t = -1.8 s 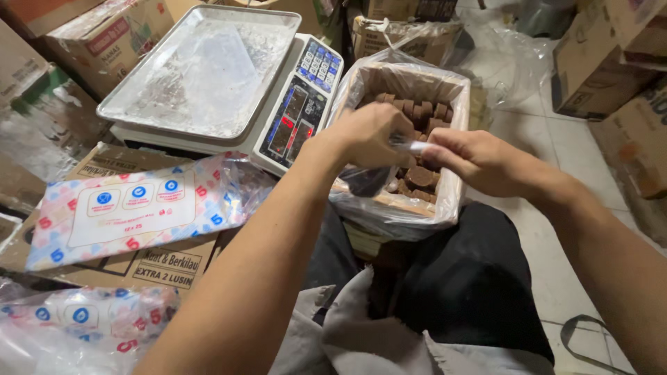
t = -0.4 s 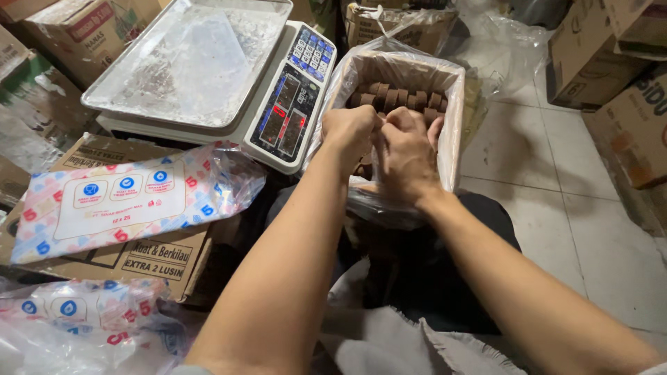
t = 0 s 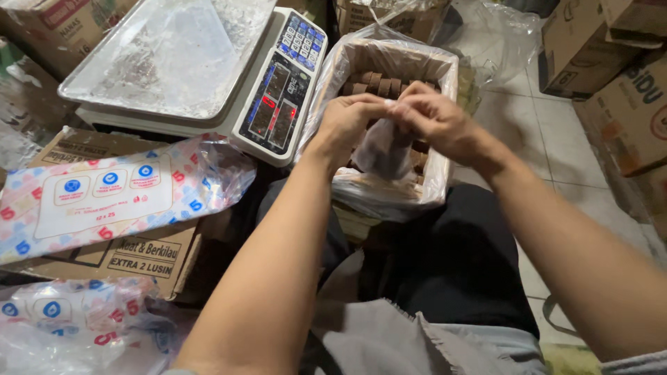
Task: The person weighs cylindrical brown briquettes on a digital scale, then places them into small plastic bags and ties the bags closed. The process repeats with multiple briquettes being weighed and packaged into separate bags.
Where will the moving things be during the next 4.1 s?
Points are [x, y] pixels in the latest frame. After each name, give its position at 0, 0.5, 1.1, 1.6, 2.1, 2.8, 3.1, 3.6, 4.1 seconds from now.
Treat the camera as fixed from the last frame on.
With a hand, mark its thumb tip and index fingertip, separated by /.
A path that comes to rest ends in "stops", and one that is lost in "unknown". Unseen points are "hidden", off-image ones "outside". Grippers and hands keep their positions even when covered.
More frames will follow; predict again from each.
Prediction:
small plastic bag filled with briquettes: [382, 149] [382, 161] [386, 167] [375, 159] [376, 157] [380, 161] [382, 166] [388, 163] [383, 171]
left hand: [391, 103]/[395, 102] [390, 106]/[385, 106] [380, 111]/[384, 103] [370, 108]/[359, 102] [369, 110]/[367, 101] [374, 115]/[379, 116] [382, 111]/[385, 110] [392, 121]/[399, 94] [381, 135]/[393, 118]
right hand: [397, 111]/[390, 123] [393, 92]/[391, 108] [387, 109]/[387, 103] [384, 116]/[388, 112] [386, 114]/[375, 109] [391, 128]/[396, 112] [394, 123]/[404, 117] [401, 113]/[401, 126] [397, 115]/[392, 124]

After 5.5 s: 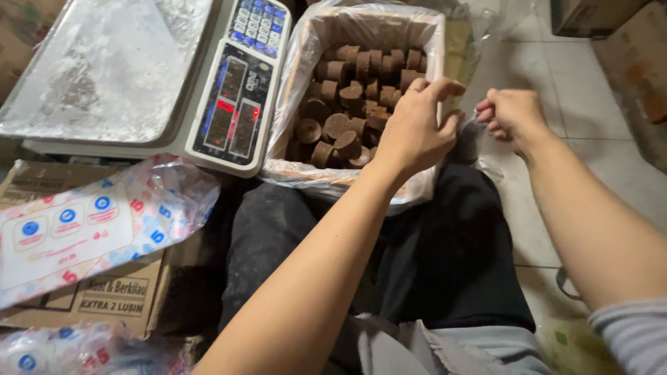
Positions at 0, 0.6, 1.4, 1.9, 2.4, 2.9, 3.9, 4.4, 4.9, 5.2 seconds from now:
empty clear plastic bag: hidden hidden hidden hidden [209, 179] [244, 191] [338, 163] [287, 138] stops
left hand: [458, 116]/[458, 91] [410, 129]/[408, 112] [222, 185]/[221, 175] [167, 213]/[165, 199] [188, 180]/[185, 182] [301, 132]/[308, 140] [316, 154]/[321, 150] [262, 145]/[270, 126] [259, 150]/[269, 129] [256, 151]/[267, 131]
right hand: [490, 94]/[482, 103] [440, 113]/[434, 113] [238, 185]/[237, 173] [194, 196]/[212, 191] [234, 153]/[237, 160] [329, 152]/[333, 143] [338, 171]/[333, 144] [370, 131]/[364, 104] [383, 145]/[385, 120] [387, 169]/[389, 142]

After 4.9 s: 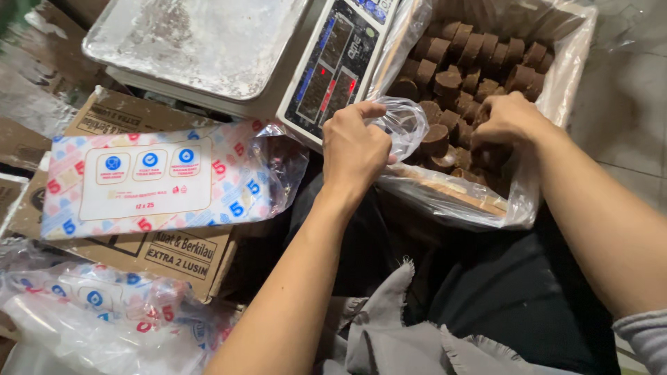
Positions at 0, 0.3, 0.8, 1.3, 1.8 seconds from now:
right hand: [474, 142]/[482, 112] [471, 169]/[478, 139] [488, 149]/[485, 121] [443, 123]/[448, 100] [431, 157]/[418, 100]

